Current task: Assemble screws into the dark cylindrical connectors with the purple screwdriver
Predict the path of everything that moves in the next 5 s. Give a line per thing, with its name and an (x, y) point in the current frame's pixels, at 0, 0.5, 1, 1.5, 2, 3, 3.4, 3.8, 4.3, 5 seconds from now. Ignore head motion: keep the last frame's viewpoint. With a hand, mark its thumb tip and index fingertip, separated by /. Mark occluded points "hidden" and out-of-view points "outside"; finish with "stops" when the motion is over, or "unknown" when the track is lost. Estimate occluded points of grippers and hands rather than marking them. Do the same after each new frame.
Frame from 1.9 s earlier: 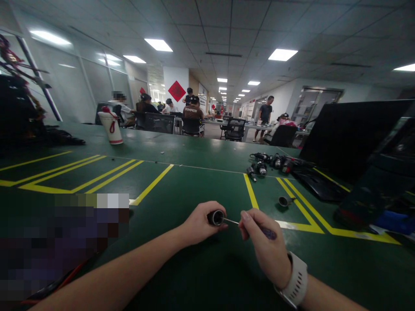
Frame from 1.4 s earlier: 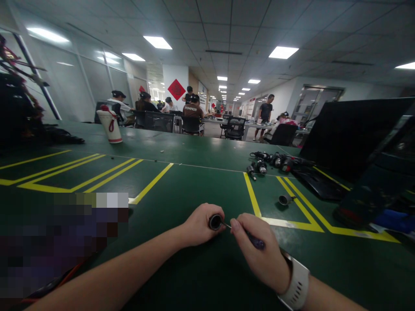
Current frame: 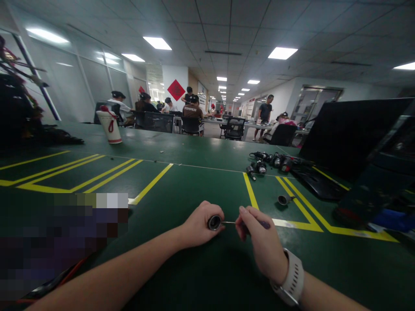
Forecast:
purple screwdriver: (252, 224) (251, 222) (249, 226) (248, 226) (247, 221) (248, 222) (249, 223) (247, 223) (248, 216) (244, 218)
dark cylindrical connector: (215, 223) (212, 215) (213, 218) (212, 217) (213, 218) (211, 214) (211, 213) (211, 214) (212, 213) (235, 206)
left hand: (224, 229)/(221, 228) (222, 222)/(217, 221) (222, 222)/(218, 223) (220, 220)/(217, 221) (223, 224)/(218, 223) (223, 220)/(218, 220) (224, 219)/(217, 220) (225, 219)/(218, 219) (228, 221)/(221, 216) (231, 238)/(234, 202)
right hand: (237, 206)/(238, 227) (240, 204)/(238, 221) (238, 210)/(237, 233) (236, 211)/(235, 234) (241, 202)/(240, 220) (239, 205)/(236, 221) (239, 208)/(238, 227) (238, 210)/(235, 231) (238, 211)/(236, 213) (240, 216)/(235, 216)

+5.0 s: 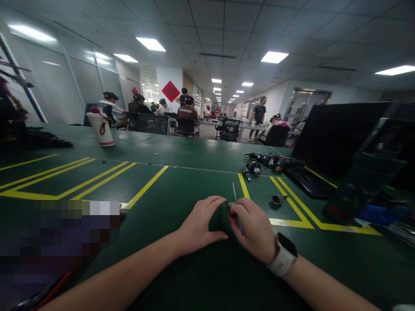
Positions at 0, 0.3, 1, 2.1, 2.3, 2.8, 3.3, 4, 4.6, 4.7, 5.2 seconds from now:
purple screwdriver: (239, 219) (258, 191) (248, 205) hidden hidden (219, 202) (221, 199) (195, 180) (227, 255) (237, 272) outside
dark cylindrical connector: (230, 207) hidden hidden hidden hidden (255, 191) stops
dark cylindrical connector: (246, 176) (246, 176) (246, 176) hidden hidden (203, 192) (190, 187) (173, 188) (201, 210) (209, 231) (205, 271)
left hand: (226, 239)/(229, 203) (225, 234)/(229, 210) (226, 232)/(231, 215) (225, 228)/(230, 218) (224, 221)/(228, 215) (204, 190)/(205, 190) (201, 194)/(198, 184) (180, 192)/(180, 184) (205, 213)/(210, 206) (210, 229)/(221, 226) (221, 302)/(230, 294)
right hand: (235, 218)/(231, 217) (259, 203)/(252, 199) (242, 201)/(241, 202) (236, 178)/(238, 175) (234, 178)/(236, 174) (211, 204)/(210, 205) (218, 202)/(213, 200) (190, 182)/(190, 178) (228, 272)/(212, 270) (232, 289)/(219, 287) outside

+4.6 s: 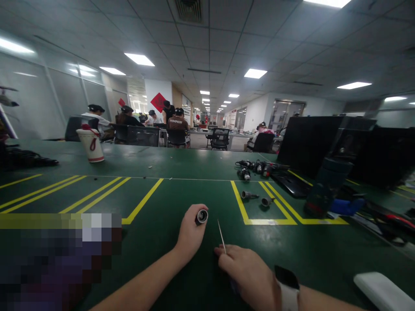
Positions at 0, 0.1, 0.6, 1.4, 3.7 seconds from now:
purple screwdriver: (226, 256) (236, 269) outside (275, 310) hidden
dark cylindrical connector: (202, 216) (211, 232) (209, 262) (209, 268) (223, 292)
left hand: (204, 219)/(209, 213) (210, 234)/(219, 229) (224, 294)/(231, 287) (216, 286)/(217, 252) (222, 297)/(230, 276)
right hand: (228, 270)/(214, 271) (233, 285)/(221, 284) (260, 309)/(244, 297) outside unknown

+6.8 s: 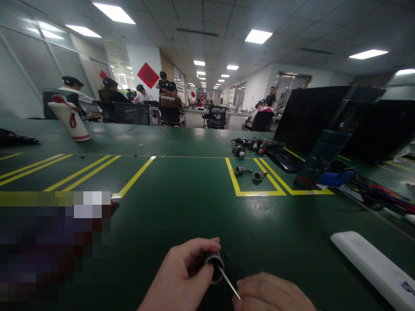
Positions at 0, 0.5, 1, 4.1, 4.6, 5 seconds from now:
left hand: (214, 266)/(223, 250) (213, 265)/(225, 256) (211, 260)/(221, 249) (213, 267)/(214, 261) (214, 269)/(218, 258) (219, 270)/(221, 257)

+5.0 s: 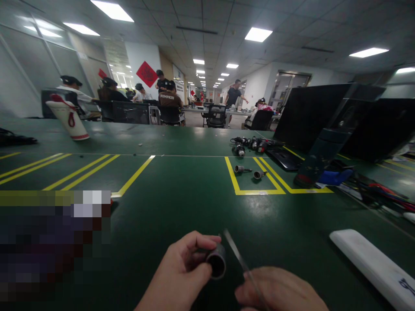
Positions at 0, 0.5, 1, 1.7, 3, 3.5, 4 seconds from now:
purple screwdriver: hidden (251, 236) (261, 199) (258, 173) (238, 234) (249, 240) (240, 251)
dark cylindrical connector: (216, 262) (236, 225) (248, 208) (259, 192) stops
dark cylindrical connector: (258, 175) (258, 175) (258, 175) hidden hidden (190, 230) (194, 240)
left hand: (218, 268)/(220, 255) (228, 266)/(221, 233) (217, 264)/(218, 239) (213, 267)/(220, 246) (193, 269)/(201, 262) (192, 236)/(203, 218) (200, 254)/(204, 222)

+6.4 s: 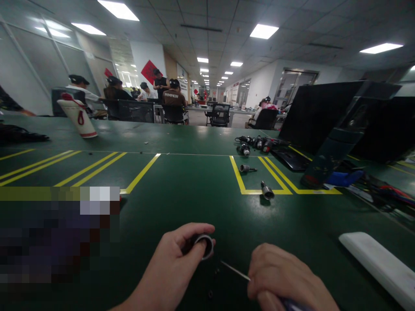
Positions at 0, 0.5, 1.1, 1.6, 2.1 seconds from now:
purple screwdriver: hidden (251, 256) (267, 249) (275, 273) (268, 267)
dark cylindrical connector: (204, 247) (203, 245) (206, 249) (212, 251) (211, 251)
left hand: (211, 239)/(217, 231) (210, 239)/(215, 227) (213, 243)/(218, 231) (211, 267)/(221, 233) (210, 266)/(224, 233)

